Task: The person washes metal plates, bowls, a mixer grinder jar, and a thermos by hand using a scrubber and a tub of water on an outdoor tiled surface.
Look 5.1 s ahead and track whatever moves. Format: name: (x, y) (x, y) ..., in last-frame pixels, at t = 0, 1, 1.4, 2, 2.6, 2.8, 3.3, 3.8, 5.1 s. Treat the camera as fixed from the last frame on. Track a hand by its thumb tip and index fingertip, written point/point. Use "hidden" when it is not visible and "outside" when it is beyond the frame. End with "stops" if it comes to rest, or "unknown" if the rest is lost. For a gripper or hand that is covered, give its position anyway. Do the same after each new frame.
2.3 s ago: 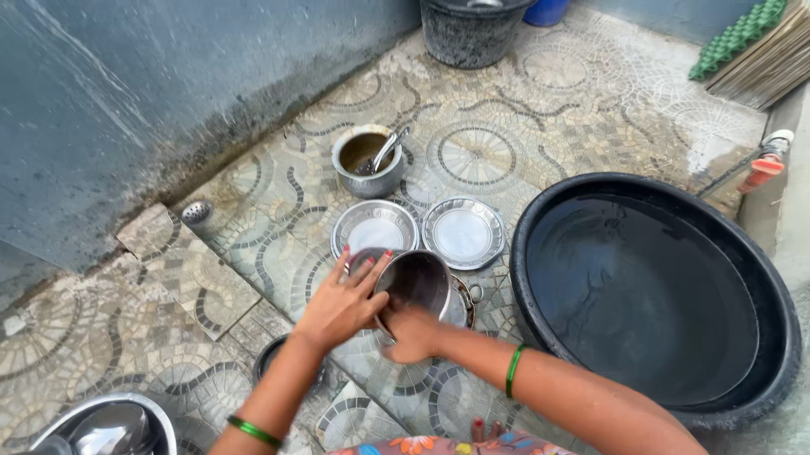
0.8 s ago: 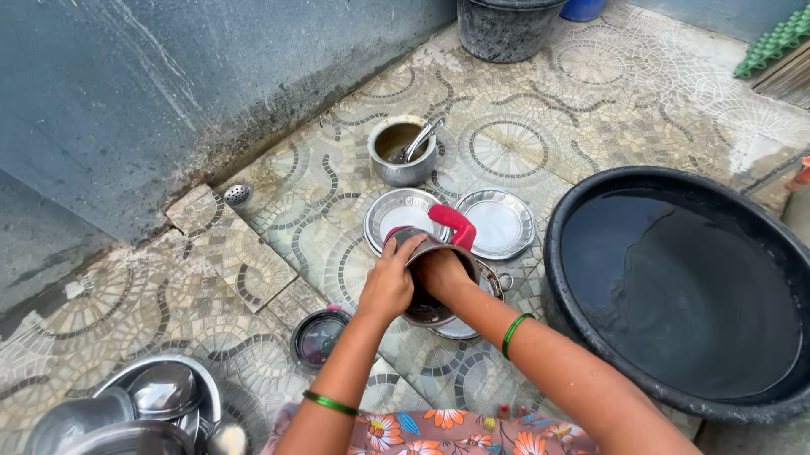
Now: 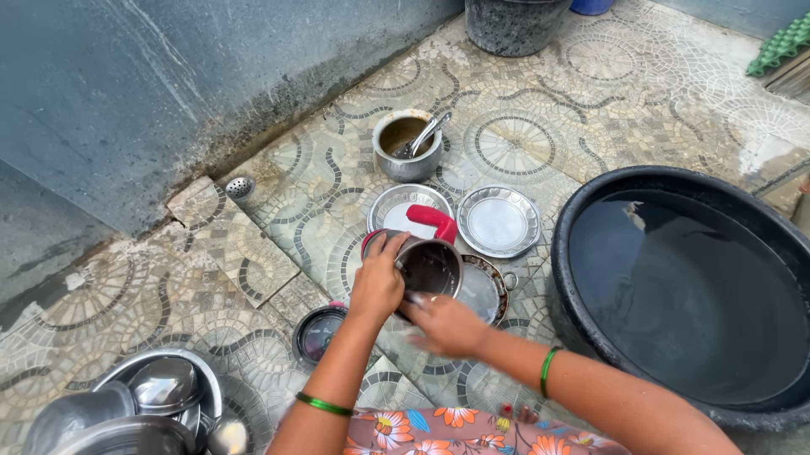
steel mixer grinder jar with red handle and base: (420, 269) (417, 259) (426, 259) (415, 310) (423, 309) (430, 308) (435, 304) (430, 289) (439, 274)
blue scrubber: hidden hidden hidden (432, 311) hidden hidden hidden hidden (418, 253)
left hand: (389, 270)/(407, 234) (382, 261)/(392, 224) (396, 256)/(392, 243) (421, 294)/(384, 297) (398, 290)/(384, 291) (405, 284)/(392, 287) (403, 282)/(396, 282) (404, 273)/(394, 273) (406, 263)/(396, 267)
right hand: (419, 323)/(416, 305) (396, 319)/(392, 296) (419, 294)/(426, 289) (437, 333)/(439, 328) (421, 314)/(421, 306) (399, 326)/(399, 320) (402, 299)/(392, 290) (433, 296)/(439, 294) (411, 287)/(401, 279)

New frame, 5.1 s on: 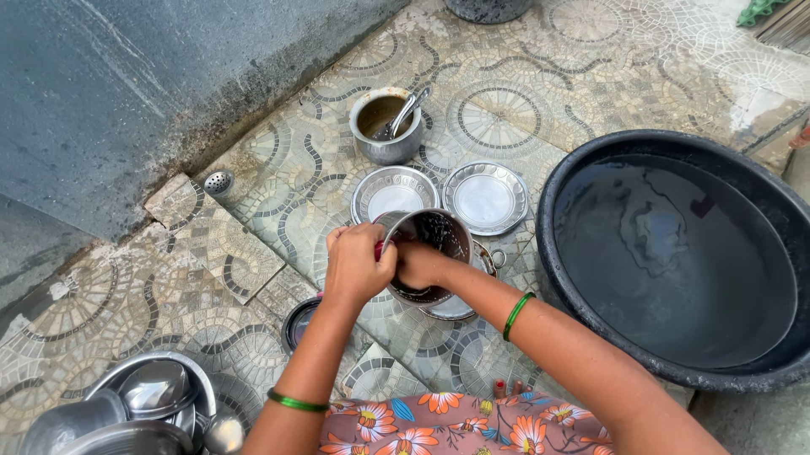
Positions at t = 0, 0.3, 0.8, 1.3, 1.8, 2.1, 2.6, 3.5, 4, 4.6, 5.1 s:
steel mixer grinder jar with red handle and base: (423, 254) (423, 254) (417, 262) (416, 259) (416, 256) (416, 253) (399, 235) (388, 231) (413, 293) (426, 270) (402, 244)
blue scrubber: (405, 234) hidden hidden hidden hidden hidden (371, 218) (397, 240) (415, 256) (397, 229) (381, 202)
left hand: (388, 245)/(378, 250) (385, 244)/(376, 248) (388, 249)/(377, 252) (383, 248)/(374, 249) (378, 242)/(370, 248) (383, 242)/(372, 244) (362, 228)/(349, 239) (349, 225)/(343, 239) (392, 245)/(391, 246) (391, 227)/(391, 240) (346, 208)/(356, 224)
right hand: (400, 269)/(390, 261) (400, 270)/(385, 259) (412, 262)/(409, 252) (389, 276)/(384, 266) (401, 257)/(404, 255) (397, 276)/(394, 271) (382, 204)/(369, 214) (367, 282)/(381, 267) (391, 261)/(404, 256) (416, 196)/(413, 190) (391, 226)/(372, 201)

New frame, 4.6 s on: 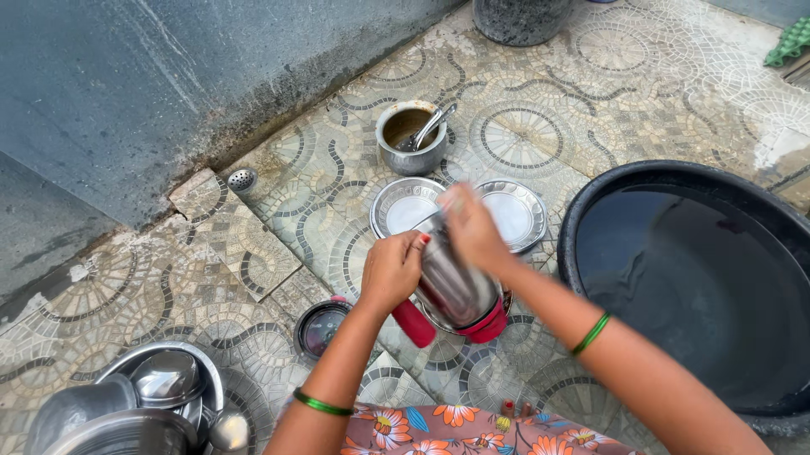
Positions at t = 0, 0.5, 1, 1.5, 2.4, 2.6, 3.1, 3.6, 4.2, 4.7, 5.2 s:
steel mixer grinder jar with red handle and base: (453, 281) (432, 253) (409, 198) (385, 167) (433, 265) (427, 260) (423, 229) (416, 202) (423, 191) (392, 216) (436, 236)
blue scrubber: (430, 238) (417, 211) (438, 186) (459, 160) (406, 220) (419, 211) (451, 188) hidden hidden (457, 177) (465, 173)
left hand: (422, 236)/(421, 248) (380, 214)/(388, 230) (352, 226)/(362, 219) (370, 208)/(382, 202) (380, 215)/(395, 220) (379, 215)/(391, 225) (353, 226)/(370, 224) (362, 235)/(369, 226) (350, 215)/(368, 206) (320, 204)/(340, 209) (351, 204)/(374, 206)
right hand: (449, 207)/(445, 201) (426, 235)/(409, 209) (455, 193)/(438, 178) (463, 183)/(455, 154) (408, 263)/(395, 219) (419, 237)/(410, 198) (443, 230)/(443, 193) (435, 234)/(453, 195) (485, 169)/(460, 150) (461, 186)/(451, 174) (479, 159)/(463, 162)

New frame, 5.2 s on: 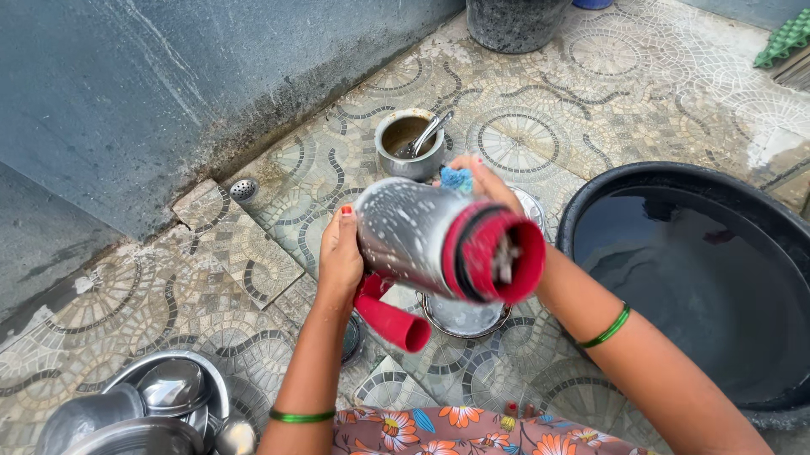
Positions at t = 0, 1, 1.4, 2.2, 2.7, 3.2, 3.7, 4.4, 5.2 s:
steel mixer grinder jar with red handle and base: (430, 243) (408, 263) (436, 286) (411, 247) (415, 207) (348, 213) (364, 261) (355, 236) (353, 245)
blue scrubber: (457, 181) (411, 218) (410, 213) (410, 205) (389, 270) (421, 236) (413, 233) (400, 229) (489, 274)
left hand: (346, 213)/(368, 215) (371, 222)/(380, 241) (380, 234)/(387, 250) (361, 225)/(377, 232) (339, 237)/(357, 228) (328, 216)/(343, 206) (271, 215)/(293, 232) (277, 221)/(306, 236) (322, 217)/(323, 230)
right hand: (470, 167)/(455, 170) (401, 270)/(410, 220) (394, 250)/(408, 192) (401, 233)/(401, 200) (398, 288)/(379, 284) (399, 283)/(414, 233) (424, 240)/(389, 253) (402, 257)/(379, 234) (489, 282)/(491, 273)

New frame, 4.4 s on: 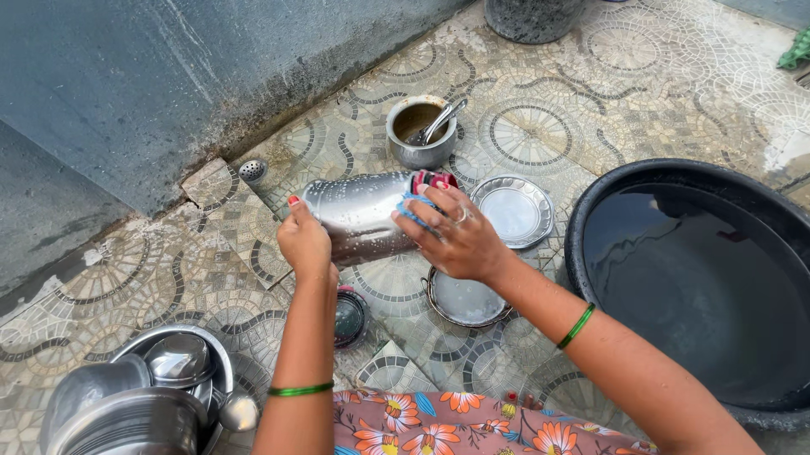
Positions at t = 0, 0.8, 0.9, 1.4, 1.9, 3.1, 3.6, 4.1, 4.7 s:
steel mixer grinder jar with red handle and base: (367, 217) (363, 225) (359, 226) (371, 235) (373, 233) (368, 218) (376, 220) stops
blue scrubber: (415, 209) (498, 264) hidden hidden hidden hidden hidden hidden (345, 310)
round dark plastic jar lid: (342, 317) (342, 317) (342, 317) (342, 317) (342, 317) (342, 317) (335, 318) (334, 269) (320, 243)
left hand: (292, 198)/(319, 214) (336, 196)/(336, 209) (334, 196)/(333, 210) (368, 220)/(365, 224) (381, 232)/(379, 232) (370, 244)/(374, 234) (348, 348)/(346, 345) (331, 288)/(320, 278) (316, 244)/(308, 245)
right hand: (415, 237)/(394, 213) (496, 271)/(498, 263) (493, 291)/(487, 283) (452, 298)/(461, 274) (450, 297)/(450, 283) (421, 309)/(418, 304) (418, 330)/(420, 328) (416, 323)/(419, 312) (352, 303)/(349, 294)

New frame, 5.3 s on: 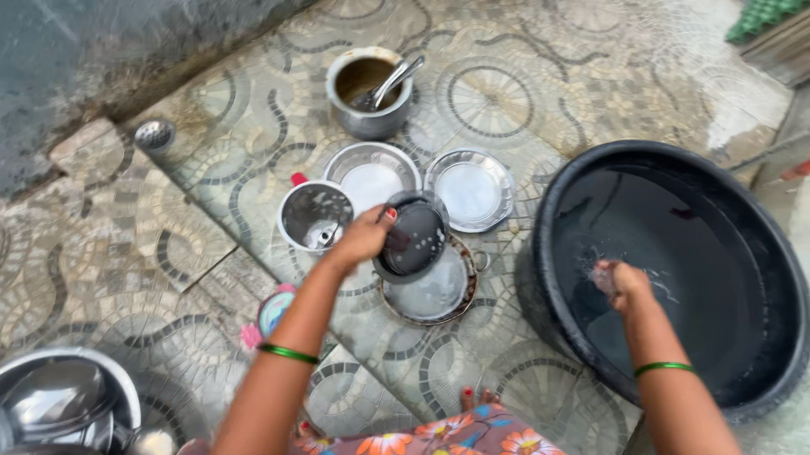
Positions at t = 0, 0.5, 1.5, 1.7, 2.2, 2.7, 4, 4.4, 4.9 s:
round dark plastic jar lid: (410, 236) (473, 254) (460, 253) (462, 259) (538, 216) (572, 240) (569, 245) (592, 253) hidden
left hand: (393, 216)/(400, 218) (451, 247)/(442, 231) (440, 281)/(450, 271) (447, 282)/(457, 274) (516, 218)/(522, 193) (588, 272)/(555, 243) (577, 237)/(562, 223) (575, 239)/(559, 226) (557, 285)/(546, 293)
right hand: (603, 261)/(594, 260) (554, 220)/(539, 214) (617, 255)/(591, 250) (496, 252)/(480, 253) (529, 238)/(544, 227) (573, 266)/(574, 268) (557, 270)/(563, 246) (562, 287)/(568, 279) (573, 294)/(580, 295)

